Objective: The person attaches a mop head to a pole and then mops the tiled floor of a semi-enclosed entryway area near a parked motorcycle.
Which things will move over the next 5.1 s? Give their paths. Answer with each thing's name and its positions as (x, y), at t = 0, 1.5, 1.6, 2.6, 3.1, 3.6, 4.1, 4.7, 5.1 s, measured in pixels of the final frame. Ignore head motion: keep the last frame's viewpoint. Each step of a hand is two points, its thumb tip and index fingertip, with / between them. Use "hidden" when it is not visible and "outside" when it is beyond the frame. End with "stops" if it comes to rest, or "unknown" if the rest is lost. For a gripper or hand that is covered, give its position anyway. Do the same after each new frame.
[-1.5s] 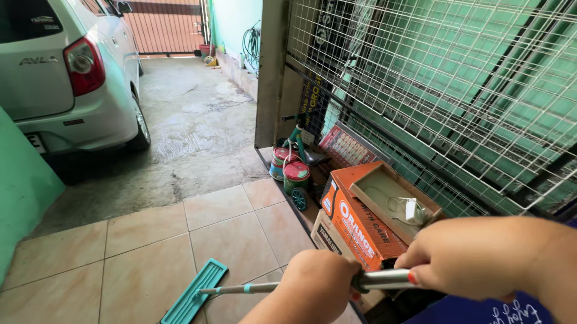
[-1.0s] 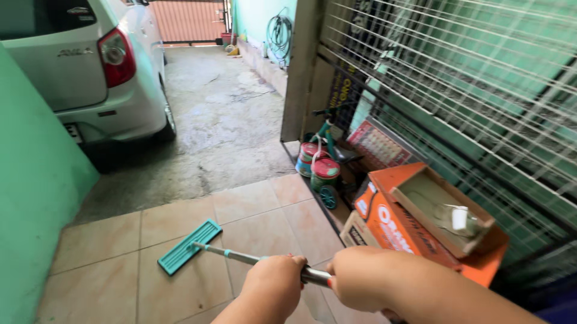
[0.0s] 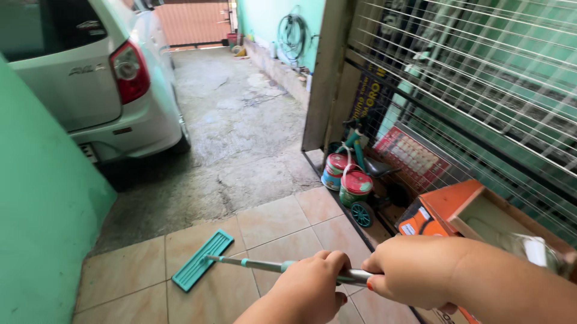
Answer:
teal flat mop with metal pole: (244, 263) (196, 253) (199, 257) (339, 301) (293, 245) (354, 258) (322, 230) outside (458, 308)
left hand: (341, 305)/(341, 272) (249, 312)/(267, 262) (257, 323)/(275, 265) outside outside/(359, 280) outside/(474, 266) outside/(366, 262) outside outside
right hand: (375, 286)/(368, 283) (295, 292)/(297, 291) (304, 293)/(306, 291) outside (392, 321)/outside outside/(574, 323) (407, 313)/(388, 297) outside outside

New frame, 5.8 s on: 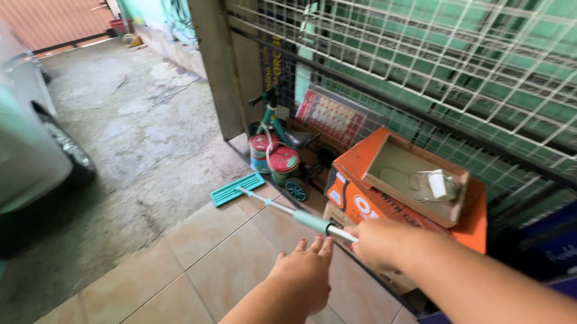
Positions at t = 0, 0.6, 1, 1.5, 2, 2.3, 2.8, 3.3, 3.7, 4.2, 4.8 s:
teal flat mop with metal pole: (268, 202) (269, 243) (234, 245) outside outside outside outside outside outside outside outside
left hand: (323, 291)/(330, 237) (377, 271)/(364, 246) (293, 286)/(300, 247) outside outside outside outside outside outside outside outside
right hand: (354, 248)/(341, 231) (446, 271)/(400, 261) (351, 302)/(323, 277) outside outside outside outside outside outside outside unknown

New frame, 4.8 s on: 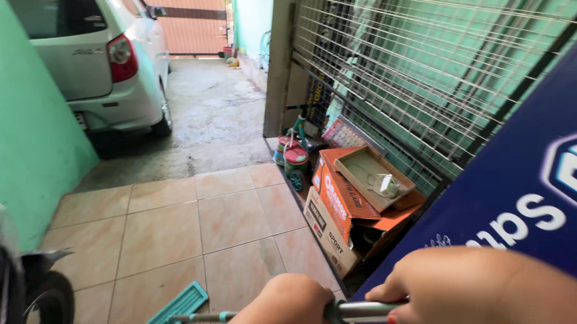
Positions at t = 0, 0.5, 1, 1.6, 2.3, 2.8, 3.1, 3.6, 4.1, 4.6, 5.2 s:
teal flat mop with metal pole: (224, 317) (182, 283) (206, 259) (233, 304) outside outside outside outside outside outside outside
left hand: (320, 312)/(322, 311) (258, 312)/(257, 302) (283, 285)/(288, 283) (336, 323)/(320, 309) outside outside/(400, 320) outside outside outside outside outside
right hand: (398, 318)/(372, 306) (298, 315)/(286, 312) (333, 285)/(317, 278) (408, 305)/(368, 293) outside outside/(483, 322) outside outside outside outside outside

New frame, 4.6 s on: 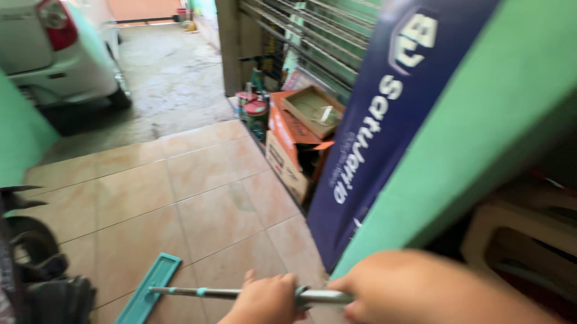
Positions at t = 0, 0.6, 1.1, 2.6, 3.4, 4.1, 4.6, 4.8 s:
teal flat mop with metal pole: (201, 293) (264, 305) outside outside (327, 298) (219, 187) (252, 197) (268, 209)
left hand: (300, 314)/(285, 295) outside/(331, 312) outside/(382, 318) outside outside/(394, 319) (274, 240)/(273, 205) (333, 244)/(350, 206) (354, 259)/(363, 258)
right hand: (391, 300)/(359, 286) outside outside outside outside (286, 234)/(287, 236) (362, 233)/(361, 236) (397, 261)/(391, 259)

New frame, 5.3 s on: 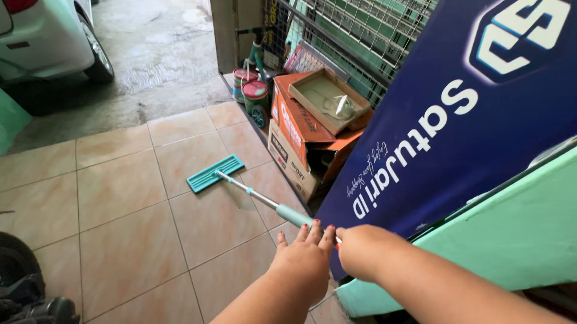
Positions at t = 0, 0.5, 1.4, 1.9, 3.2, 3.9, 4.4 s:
teal flat mop with metal pole: (249, 191) (323, 221) (260, 175) (304, 180) (286, 126) (384, 226) (376, 238)
left hand: (321, 278)/(327, 228) outside/(497, 283) (310, 232)/(309, 226) (348, 220)/(348, 193) (309, 188)/(316, 148) (469, 272)/(465, 246) (413, 314)/(401, 269)
right hand: (345, 246)/(336, 229) (511, 315)/(485, 299) (311, 237)/(301, 245) (341, 208)/(349, 220) (348, 173)/(343, 177) outside outside

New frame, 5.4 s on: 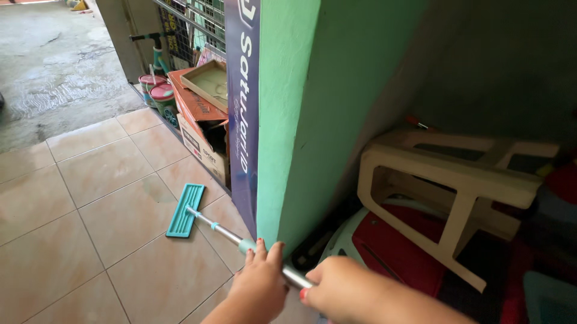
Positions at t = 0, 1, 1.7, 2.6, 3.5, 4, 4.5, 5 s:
teal flat mop with metal pole: (215, 226) (223, 241) outside outside outside outside outside (162, 303)
left hand: (282, 290)/(276, 247) (278, 290)/(283, 258) outside outside outside outside outside (245, 320)/(239, 279)
right hand: (307, 296)/(304, 301) (311, 300)/(318, 313) outside outside outside outside outside outside

